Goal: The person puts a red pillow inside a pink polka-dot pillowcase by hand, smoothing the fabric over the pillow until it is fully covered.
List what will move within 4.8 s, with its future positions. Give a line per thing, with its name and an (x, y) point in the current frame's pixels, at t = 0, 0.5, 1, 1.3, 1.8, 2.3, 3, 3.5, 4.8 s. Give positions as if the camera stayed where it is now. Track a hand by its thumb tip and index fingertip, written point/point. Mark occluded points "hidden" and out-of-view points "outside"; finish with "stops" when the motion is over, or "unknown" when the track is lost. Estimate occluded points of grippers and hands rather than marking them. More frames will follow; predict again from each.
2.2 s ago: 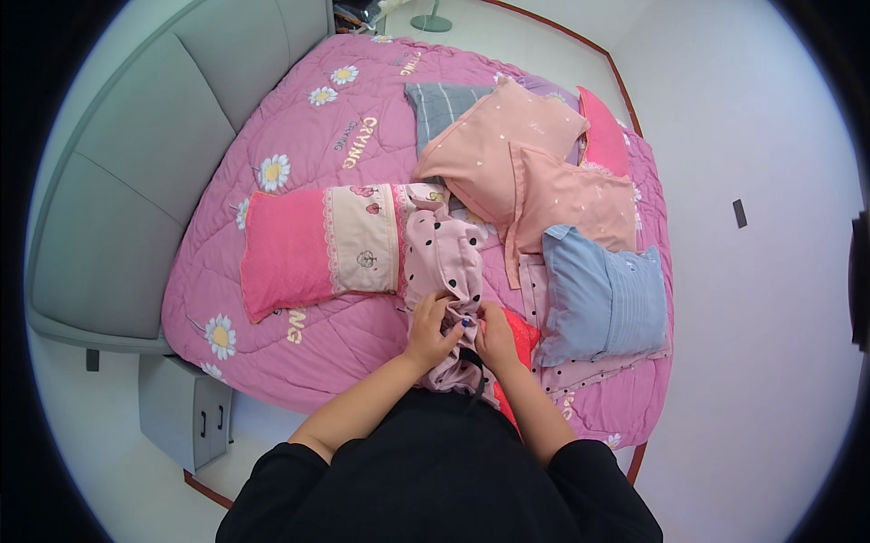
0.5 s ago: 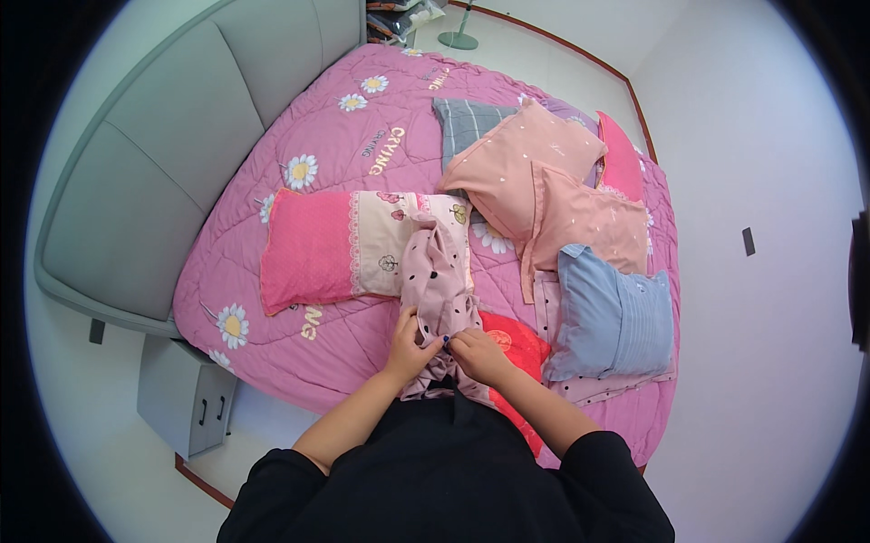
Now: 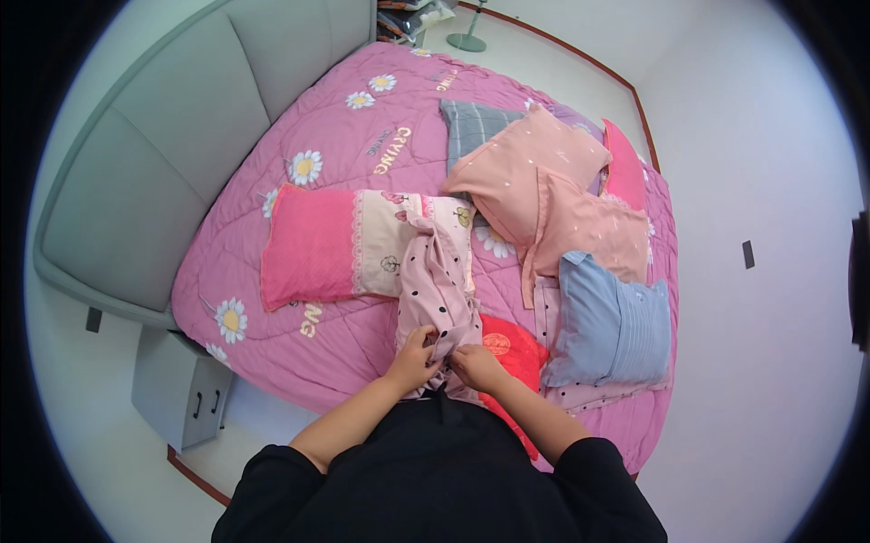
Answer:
pink polka-dot pillowcase: (438, 296) (434, 299) (430, 303) (429, 305) (433, 308) (431, 308) (452, 301) (472, 299) (403, 299)
left hand: (441, 362)/(442, 346) (443, 367)/(442, 357) (442, 374)/(438, 358) (414, 344)/(410, 345) (419, 349)/(413, 352) (412, 349)/(404, 349) (427, 338)/(422, 343) (439, 364)/(430, 363) (394, 380)/(383, 374)
right hand: (453, 366)/(456, 364) (458, 326)/(468, 336) (437, 339)/(457, 331) (436, 339)/(458, 329) (435, 328)/(462, 328) (436, 340)/(454, 345) (475, 305)/(465, 304) (522, 264)/(512, 263) (429, 343)/(418, 330)

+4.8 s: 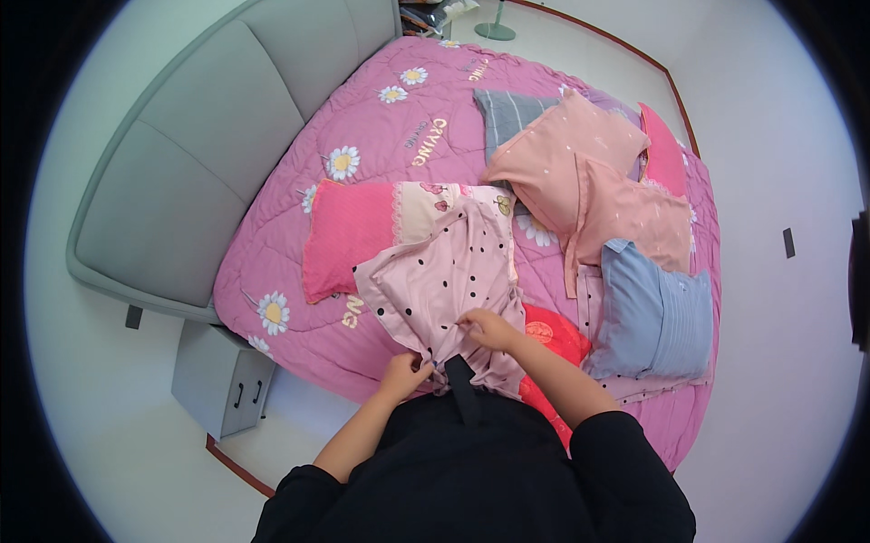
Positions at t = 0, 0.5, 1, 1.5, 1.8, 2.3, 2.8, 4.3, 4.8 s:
pink polka-dot pillowcase: (443, 289) (448, 303) (442, 319) (434, 321) (444, 323) (457, 318) (452, 301) (313, 297) (339, 263)
red pillow: (553, 348) (553, 348) (553, 348) (553, 348) (553, 348) (553, 348) (553, 348) (455, 327) (447, 319)
left hand: (433, 369)/(423, 363) (435, 340)/(430, 314) (416, 358)/(406, 337) (422, 369)/(411, 351) (427, 371)/(416, 353) (464, 349)/(457, 329) (527, 315)/(522, 288) (423, 277)/(405, 257) (398, 315)/(383, 302)
right hand: (469, 333)/(459, 320) (460, 370)/(461, 366) (491, 360)/(498, 359) (494, 335)/(495, 339) (530, 333)/(531, 328) (534, 347)/(537, 344) (517, 360)/(524, 356) (437, 278)/(443, 265) (417, 260)/(421, 253)

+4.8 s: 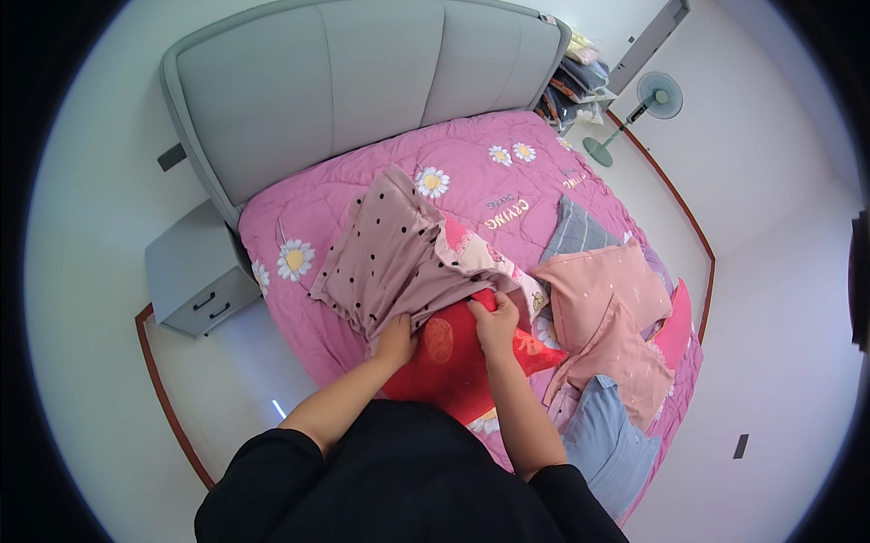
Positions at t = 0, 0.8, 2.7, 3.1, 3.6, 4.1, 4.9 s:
pink polka-dot pillowcase: (400, 262) (482, 294) (472, 317) (484, 303) (474, 304) (503, 274) (486, 280)
red pillow: (454, 362) (439, 395) (419, 400) (440, 376) (437, 382) (452, 376) (428, 359)
left hand: (413, 335)/(408, 317) (447, 355)/(450, 354) (361, 341)/(365, 335) (385, 291)/(395, 282) (392, 301)/(405, 288) (454, 320)/(463, 298) (417, 296)/(420, 268)
right hand: (473, 303)/(478, 299) (497, 387)/(513, 386) (491, 419)/(493, 401) (544, 391)/(538, 370) (542, 398)/(541, 385) (490, 323)/(496, 288) (445, 317)/(442, 312)

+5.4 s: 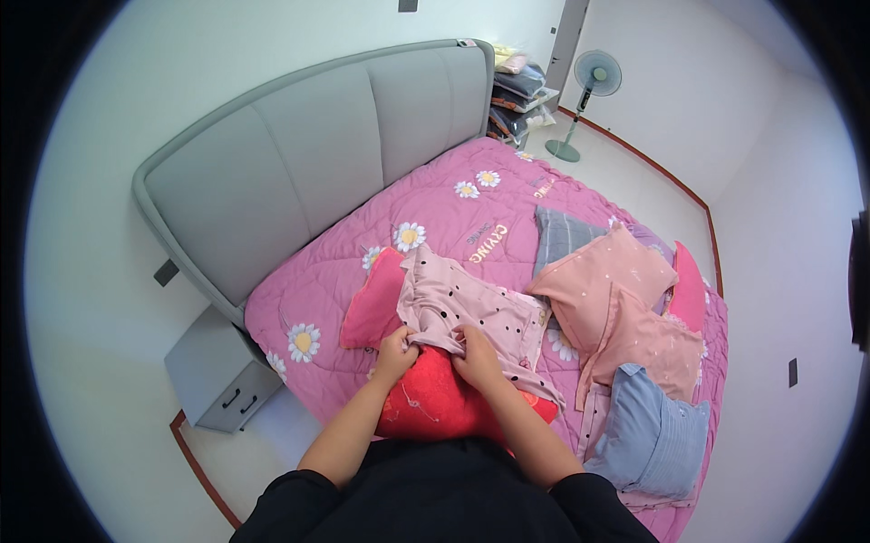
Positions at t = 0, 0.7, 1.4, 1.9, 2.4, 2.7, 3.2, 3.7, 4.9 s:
pink polka-dot pillowcase: (470, 312) (460, 313) (462, 323) (459, 320) (457, 316) (463, 308) (447, 311) (450, 329) (449, 330)
left hand: (416, 343)/(417, 337) (424, 369)/(416, 351) (414, 364)/(416, 341) (417, 364)/(414, 352) (418, 374)/(420, 364) (416, 357)/(419, 342) (423, 377)/(411, 371) (382, 364)/(377, 351) (440, 382)/(432, 377)
right hand: (455, 353)/(455, 335) (453, 378)/(435, 372) (435, 379)/(434, 357) (445, 360)/(442, 344) (445, 364)/(439, 356) (450, 377)/(445, 367) (478, 368)/(481, 361) (474, 381)/(474, 373) (522, 360)/(526, 360)

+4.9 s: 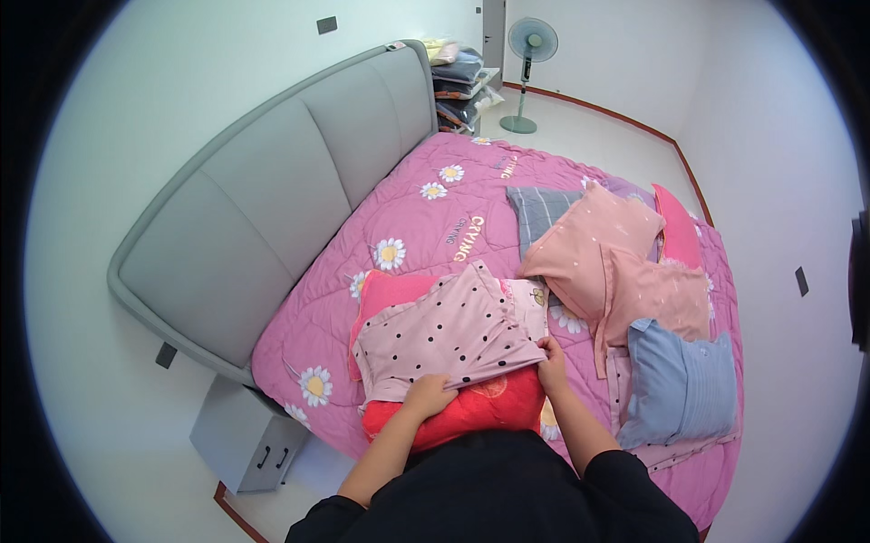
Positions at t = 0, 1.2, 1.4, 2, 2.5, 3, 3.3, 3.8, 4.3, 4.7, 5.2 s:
pink polka-dot pillowcase: (449, 339) (427, 313) (425, 314) (414, 331) (421, 270) (453, 305) (458, 307) (410, 313) (391, 339) (391, 345) (382, 348)
red pillow: (469, 409) (443, 397) (445, 397) (456, 419) (478, 386) (496, 429) (491, 426) (478, 436) stops
left hand: (454, 393)/(445, 390) (426, 345)/(422, 343) (432, 345)/(426, 341) (461, 381)/(451, 382) (454, 356)/(446, 351) (445, 401)/(439, 389) (435, 404)/(435, 388) (441, 412)/(419, 398) (433, 416)/(423, 402) (420, 410)/(402, 396) (429, 417)/(422, 410)
right hand: (529, 349)/(533, 348) (473, 380)/(488, 348) (470, 370)/(484, 350) (459, 364)/(462, 353) (462, 329)/(470, 318) (471, 408)/(468, 384) (485, 396)/(480, 365) (439, 402)/(421, 394) (474, 420)/(454, 395) (497, 411)/(490, 402) (531, 448)/(513, 428)

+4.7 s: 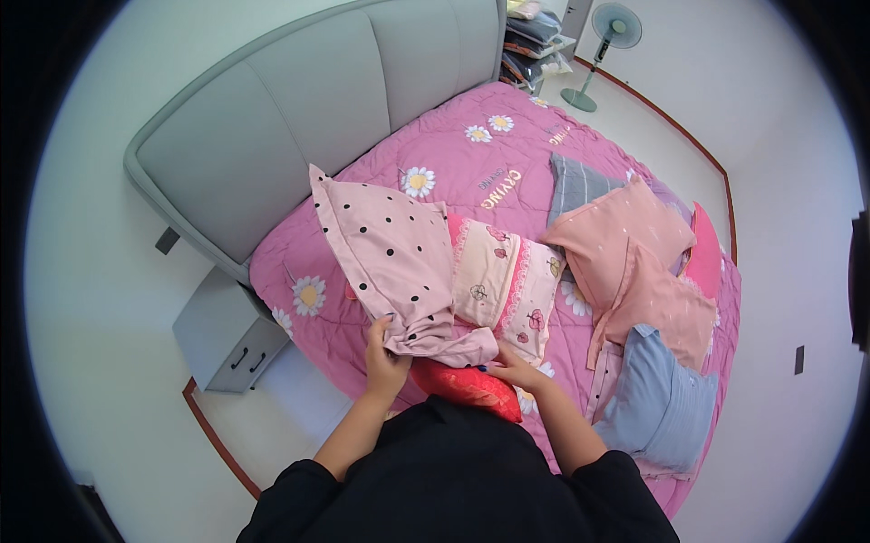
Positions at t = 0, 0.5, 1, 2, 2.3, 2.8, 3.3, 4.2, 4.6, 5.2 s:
pink polka-dot pillowcase: (398, 269) (389, 269) (434, 280) (431, 324) (424, 337) (439, 344) (428, 343) (427, 334) (429, 328) (432, 324)
red pillow: (465, 387) (462, 386) (528, 343) (448, 410) (431, 436) (421, 442) (430, 418) (422, 428) stops
left hand: (409, 343)/(395, 324) (416, 353)/(412, 344) (440, 335)/(442, 318) (374, 334)/(363, 324) (365, 334)/(367, 333) (377, 355)/(371, 350) (404, 396)/(412, 383) (403, 345)/(401, 352) (404, 342)/(408, 342) (412, 362)/(409, 352)
right hand: (485, 367)/(480, 355) (504, 415)/(493, 389) (567, 345)/(576, 319) (431, 385)/(431, 354) (431, 417)/(424, 381) (440, 437)/(429, 406) (494, 369)/(479, 378) (450, 395)/(449, 390) (450, 352)/(450, 343) (462, 340)/(466, 339)

